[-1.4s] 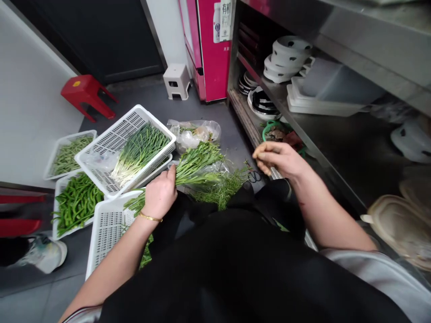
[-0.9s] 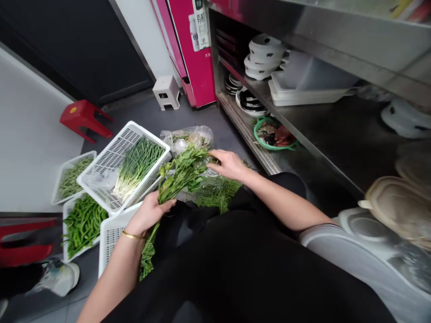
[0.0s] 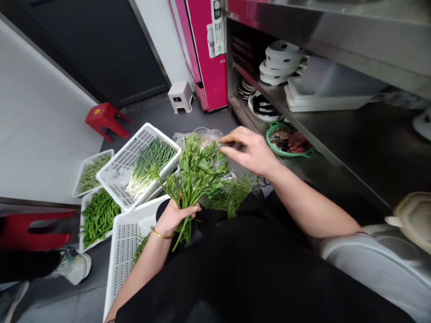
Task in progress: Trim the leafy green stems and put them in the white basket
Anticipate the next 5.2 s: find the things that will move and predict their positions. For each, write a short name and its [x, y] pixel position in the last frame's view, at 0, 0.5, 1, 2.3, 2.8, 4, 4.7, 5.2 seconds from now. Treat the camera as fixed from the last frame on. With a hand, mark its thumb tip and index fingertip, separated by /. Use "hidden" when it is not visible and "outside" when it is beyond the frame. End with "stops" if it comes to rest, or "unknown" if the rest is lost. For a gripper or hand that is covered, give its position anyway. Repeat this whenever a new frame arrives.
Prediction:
bunch of leafy green stems: [193, 182] [195, 188] [200, 189] [202, 192] [203, 189] [200, 192] [204, 188] [204, 190]
left hand: [199, 207]/[197, 206] [201, 208]/[200, 205] [204, 205]/[203, 210] [208, 207]/[202, 218] [205, 206]/[200, 219] [202, 210]/[199, 217] [204, 202]/[203, 205] [205, 206]/[202, 215]
right hand: [223, 152]/[219, 147] [221, 165]/[219, 165] [237, 162]/[236, 162] [227, 187]/[228, 189] [230, 172]/[229, 173] [246, 187]/[243, 187] [228, 177]/[230, 177] [221, 158]/[222, 161]

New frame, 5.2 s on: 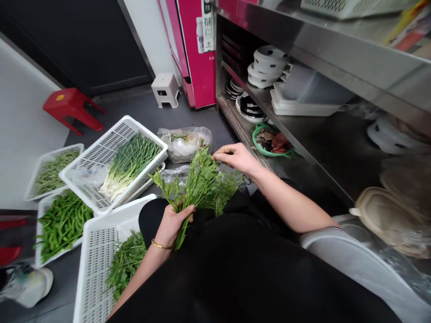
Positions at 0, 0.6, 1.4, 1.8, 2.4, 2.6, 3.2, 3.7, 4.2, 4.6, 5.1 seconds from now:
bunch of leafy green stems: [195, 189] [192, 190] [191, 189] [195, 190] [206, 193] [209, 194] [203, 201] [199, 189] stops
right hand: [213, 157]/[214, 160] [209, 170]/[210, 169] [237, 189]/[230, 182] [215, 160]/[217, 164] [259, 181]/[257, 181] [247, 180]/[239, 171] [221, 194]/[220, 195] [253, 156]/[246, 161] [218, 163]/[210, 151] [217, 165]/[213, 160] [215, 154]/[214, 155]

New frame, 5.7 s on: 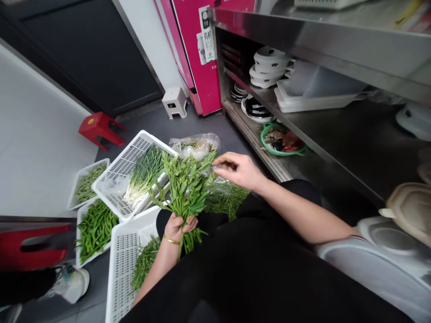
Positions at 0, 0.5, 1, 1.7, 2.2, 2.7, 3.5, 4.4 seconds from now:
bunch of leafy green stems: [186, 193] [187, 194] [185, 194] [192, 197] [193, 198] [192, 198] [194, 198] [191, 196]
left hand: [182, 219]/[187, 224] [191, 212]/[195, 212] [191, 216]/[194, 218] [198, 217]/[198, 221] [198, 217]/[199, 221] [196, 217]/[197, 219] [200, 217]/[200, 218] [199, 210]/[197, 216]
right hand: [215, 174]/[214, 166] [220, 170]/[219, 173] [198, 164]/[197, 166] [201, 182]/[199, 181] [203, 182]/[205, 180] [204, 184]/[196, 173] [205, 179]/[202, 170] [221, 194]/[218, 188]

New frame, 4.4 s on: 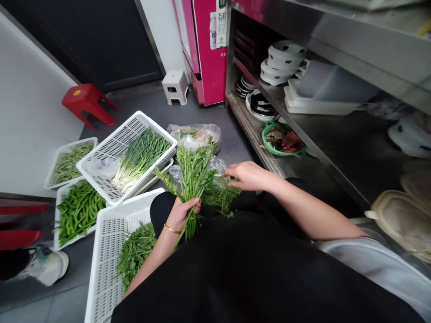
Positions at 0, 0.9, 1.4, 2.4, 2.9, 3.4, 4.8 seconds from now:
bunch of leafy green stems: [193, 184] [177, 180] [178, 181] [197, 155] [208, 158] [199, 167] [182, 166]
left hand: [200, 199]/[197, 205] [181, 200]/[180, 208] [183, 198]/[180, 207] [217, 176]/[212, 160] [228, 192]/[228, 184] [214, 194]/[214, 188] [201, 193]/[200, 188]
right hand: [226, 184]/[222, 178] [204, 171]/[205, 173] [210, 172]/[213, 177] [208, 196]/[205, 187] [214, 211]/[206, 208] [219, 165]/[220, 163] [240, 155]/[236, 156]

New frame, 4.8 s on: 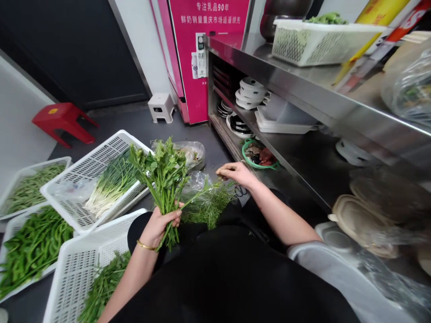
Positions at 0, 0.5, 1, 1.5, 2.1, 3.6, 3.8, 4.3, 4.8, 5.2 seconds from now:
bunch of leafy green stems: [164, 185] [167, 186] [174, 192] [179, 195] [191, 197] [169, 199] [162, 192] [170, 191] stops
left hand: [183, 211]/[183, 205] [185, 212]/[185, 206] [188, 217]/[188, 211] [189, 223]/[188, 213] [195, 224]/[190, 221] [181, 222]/[184, 208] [179, 212]/[180, 202] [185, 212]/[186, 204] [186, 212]/[187, 204] [185, 212]/[186, 207]
right hand: [219, 172]/[216, 173] [216, 187]/[216, 188] [229, 184]/[230, 182] [209, 172]/[205, 173] [216, 180]/[216, 180] [208, 156]/[207, 160] [206, 191]/[206, 194] [203, 194]/[203, 193] [211, 180]/[211, 184] [198, 204]/[200, 202]

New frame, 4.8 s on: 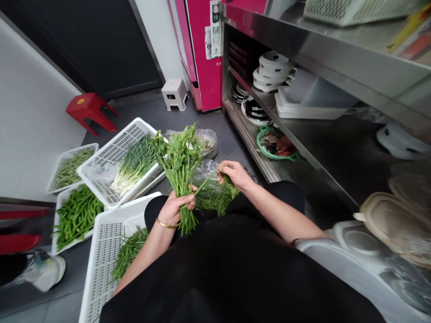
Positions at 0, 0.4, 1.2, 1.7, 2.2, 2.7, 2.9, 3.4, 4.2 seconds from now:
bunch of leafy green stems: [181, 176] [181, 176] [185, 178] [176, 180] [189, 181] [188, 179] [191, 178] [187, 178] [182, 182]
left hand: [194, 197]/[195, 190] [193, 197]/[194, 193] [195, 203]/[200, 197] [187, 204]/[188, 200] [198, 203]/[197, 201] [194, 204]/[206, 189] [196, 204]/[207, 193] [201, 198]/[199, 192] [195, 205]/[195, 200]
right hand: [220, 168]/[220, 171] [205, 191]/[207, 189] [215, 177]/[217, 177] [227, 184]/[228, 187] [205, 196]/[208, 197] [221, 178]/[224, 182] [201, 185]/[204, 185] [204, 188]/[208, 189] [218, 186]/[220, 186]

